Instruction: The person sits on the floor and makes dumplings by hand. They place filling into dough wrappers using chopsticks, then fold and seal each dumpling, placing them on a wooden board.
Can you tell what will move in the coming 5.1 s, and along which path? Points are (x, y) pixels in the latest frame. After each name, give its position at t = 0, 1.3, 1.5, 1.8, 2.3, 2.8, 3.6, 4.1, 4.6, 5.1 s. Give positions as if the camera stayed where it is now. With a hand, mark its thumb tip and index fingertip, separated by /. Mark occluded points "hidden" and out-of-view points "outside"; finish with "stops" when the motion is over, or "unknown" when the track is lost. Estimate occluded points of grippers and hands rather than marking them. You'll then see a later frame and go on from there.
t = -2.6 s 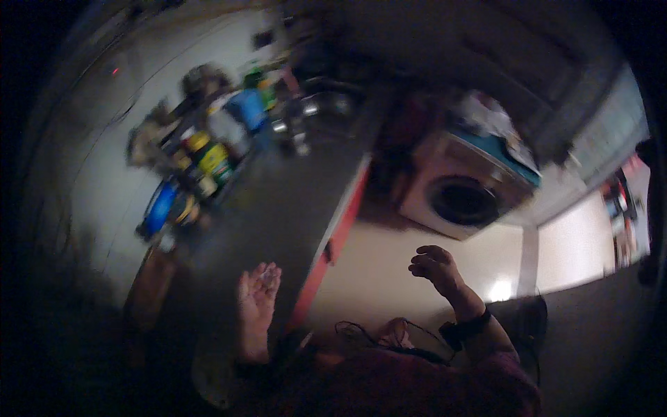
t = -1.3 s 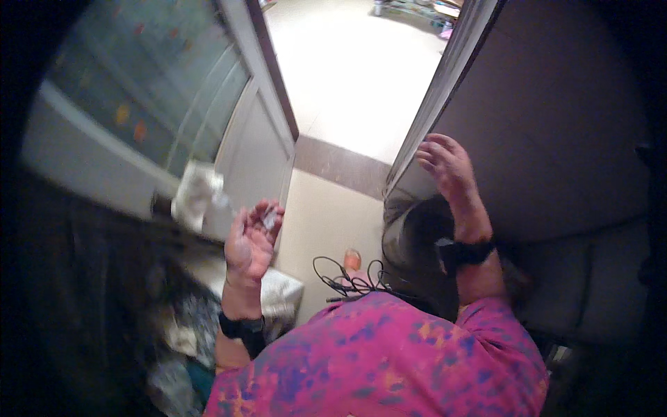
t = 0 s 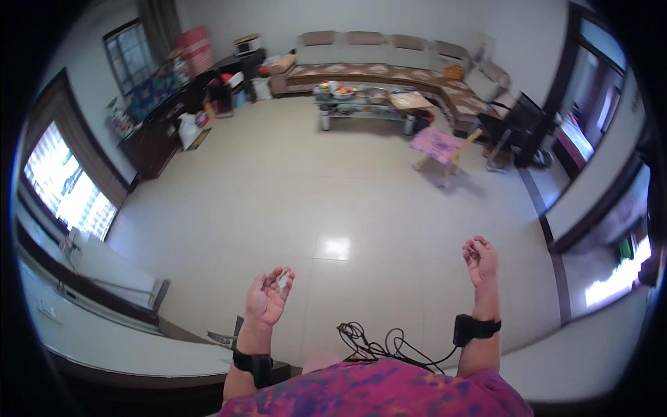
left hand: (261, 273)/(278, 271) (379, 45)/(380, 46) (382, 42)/(382, 43) (391, 42)/(391, 42) (400, 45)/(399, 46) (398, 49)/(399, 49) (405, 50)/(404, 50) (404, 58)/(403, 59) (409, 68)/(408, 68) (404, 77)/(402, 75)
right hand: (476, 239)/(477, 235) (430, 56)/(431, 57) (431, 55)/(432, 57) (438, 56)/(439, 58) (439, 50)/(440, 51) (433, 48)/(434, 49) (437, 49)/(438, 50) (426, 50)/(426, 51) (428, 65)/(428, 65) (419, 77)/(418, 77)

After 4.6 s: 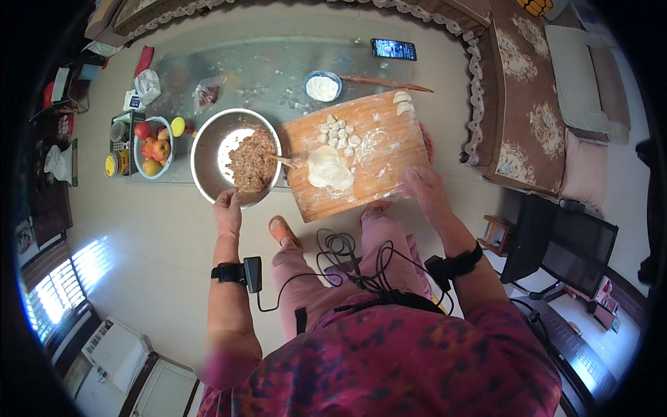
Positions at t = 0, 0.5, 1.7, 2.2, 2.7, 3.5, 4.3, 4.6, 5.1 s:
stainless steel mixing bowl: (237, 157) (237, 157) (237, 157) (237, 157) (237, 157) (237, 157) (240, 172) (242, 174) (241, 178)
pair of wooden chopsticks: (281, 161) (281, 161) (281, 161) (281, 161) (281, 161) (280, 174) (255, 172) (271, 193) (258, 169)
minced meat filling: (253, 162) (253, 162) (253, 162) (253, 162) (253, 162) (253, 162) (251, 175) (255, 175) (254, 180)
yellow chair with purple floral cushion: (415, 261) (415, 261) (367, 291) hidden hidden hidden hidden hidden hidden
left hand: (238, 194)/(237, 188) (240, 201)/(229, 194) (352, 287)/(353, 285) (358, 265)/(360, 264) (347, 259)/(348, 257) (227, 281)/(229, 274) (209, 258)/(213, 260) (211, 261)/(215, 263) (211, 268)/(215, 270)
right hand: (412, 173)/(407, 178) (326, 182)/(324, 180) (389, 280)/(388, 279) (380, 207)/(378, 205) (361, 206)/(359, 203) (278, 265)/(278, 262) (246, 240)/(246, 238) (252, 256)/(253, 254) (248, 253)/(247, 249)

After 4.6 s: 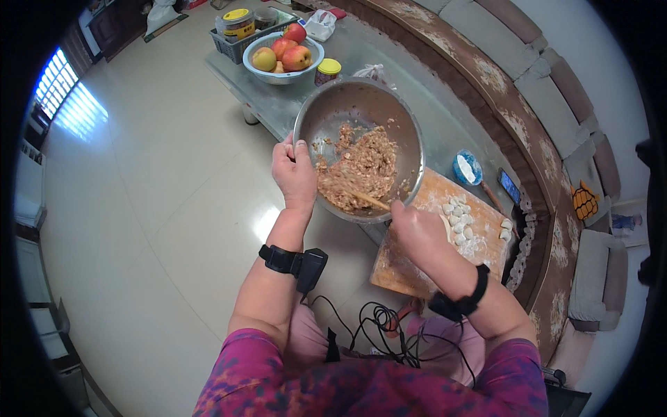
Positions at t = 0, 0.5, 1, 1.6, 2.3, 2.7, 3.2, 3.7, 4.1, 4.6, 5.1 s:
stainless steel mixing bowl: (359, 150) (356, 152) (358, 154) (360, 153) (360, 155) (357, 156) (363, 155) (359, 155) (363, 159) (363, 159) (369, 160)
pair of wooden chopsticks: (372, 200) (393, 159) (387, 206) (391, 153) (402, 213) (381, 196) (350, 183) (405, 185) (437, 177) (386, 228) (365, 159)
left hand: (301, 144)/(297, 159) (287, 153)/(283, 168) (292, 154)/(288, 169) (302, 153)/(300, 166) (294, 164)/(292, 177) (291, 168)/(290, 181) (314, 158)/(311, 174) (313, 165)/(311, 177) (306, 169)/(305, 180) (296, 173)/(293, 187) (319, 167)/(316, 179)
right hand: (403, 212)/(405, 209) (408, 197)/(408, 190) (408, 225)/(407, 223) (427, 178)/(428, 177) (414, 231)/(420, 235) (391, 215)/(401, 229) (390, 208)/(390, 207) (444, 207)/(444, 206) (463, 196)/(461, 197) (398, 242)/(407, 252) (411, 195)/(414, 195)

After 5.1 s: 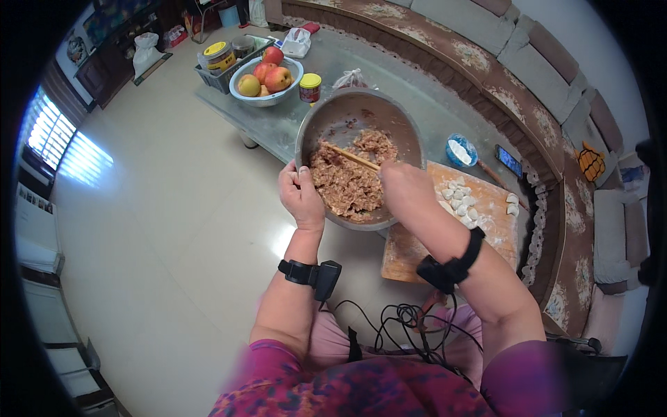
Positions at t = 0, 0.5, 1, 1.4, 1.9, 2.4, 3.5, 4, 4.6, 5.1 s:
stainless steel mixing bowl: (361, 158) (365, 148) (356, 151) (358, 155) (350, 156) (345, 162) (346, 167) (342, 166) (348, 164) (338, 163)
pair of wooden chopsticks: (354, 157) (397, 208) (414, 129) (404, 128) (404, 146) (390, 152) (389, 195) (388, 170) (366, 226) (376, 175)
minced meat filling: (351, 179) (367, 166) (355, 170) (355, 178) (348, 179) (341, 187) (344, 195) (339, 189) (341, 189) (332, 186)
left hand: (303, 169)/(302, 179) (308, 157)/(308, 169) (297, 162)/(297, 175) (298, 166)/(298, 179) (291, 166)/(292, 179) (288, 173)/(287, 186) (290, 179)/(289, 193) (289, 179)/(287, 192) (295, 174)/(293, 188) (286, 176)/(284, 189)
right hand: (387, 181)/(391, 181) (435, 216)/(432, 214) (442, 147)/(445, 151) (440, 148)/(441, 150) (435, 166)/(435, 168) (419, 171)/(424, 175) (403, 219)/(406, 214) (412, 184)/(419, 187) (376, 230)/(381, 246) (404, 193)/(412, 198)

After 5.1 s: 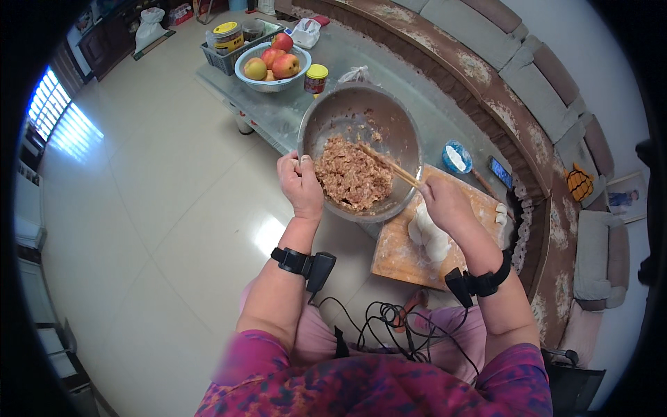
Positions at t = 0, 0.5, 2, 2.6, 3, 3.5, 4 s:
pair of wooden chopsticks: (394, 168) (400, 193) (395, 192) (387, 218) (403, 198) (388, 190) (403, 187)
left hand: (306, 159)/(303, 172) (318, 157)/(315, 171) (319, 154)/(315, 169) (326, 159)/(321, 173) (317, 161)/(314, 175) (315, 160)/(312, 174) (314, 146)/(316, 155)
right hand: (421, 188)/(426, 194) (450, 213)/(449, 212) (434, 202)/(431, 201) (412, 231)/(417, 230) (422, 203)/(424, 211) (411, 201)/(416, 206) (436, 191)/(437, 195)

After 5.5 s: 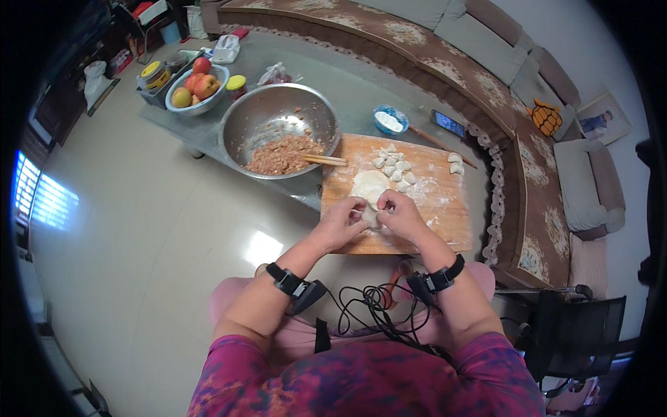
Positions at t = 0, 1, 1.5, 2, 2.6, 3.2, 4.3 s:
pair of wooden chopsticks: (325, 161) (325, 161) (326, 138) (317, 159) (324, 143) (306, 169) (344, 139)
round dumpling wrapper: (369, 216) (281, 169) (201, 137) (182, 152) (194, 152) (195, 151) (191, 159)
left hand: (366, 224)/(363, 204) (274, 162)/(271, 160) (187, 138)/(192, 127) (170, 147)/(172, 138) (183, 148)/(189, 138) (185, 147)/(191, 138) (181, 154)/(185, 147)
right hand: (380, 215)/(382, 210) (320, 173)/(325, 159) (290, 115)/(298, 122) (272, 150)/(283, 147) (296, 118)/(301, 127) (262, 159)/(272, 155) (317, 110)/(322, 120)

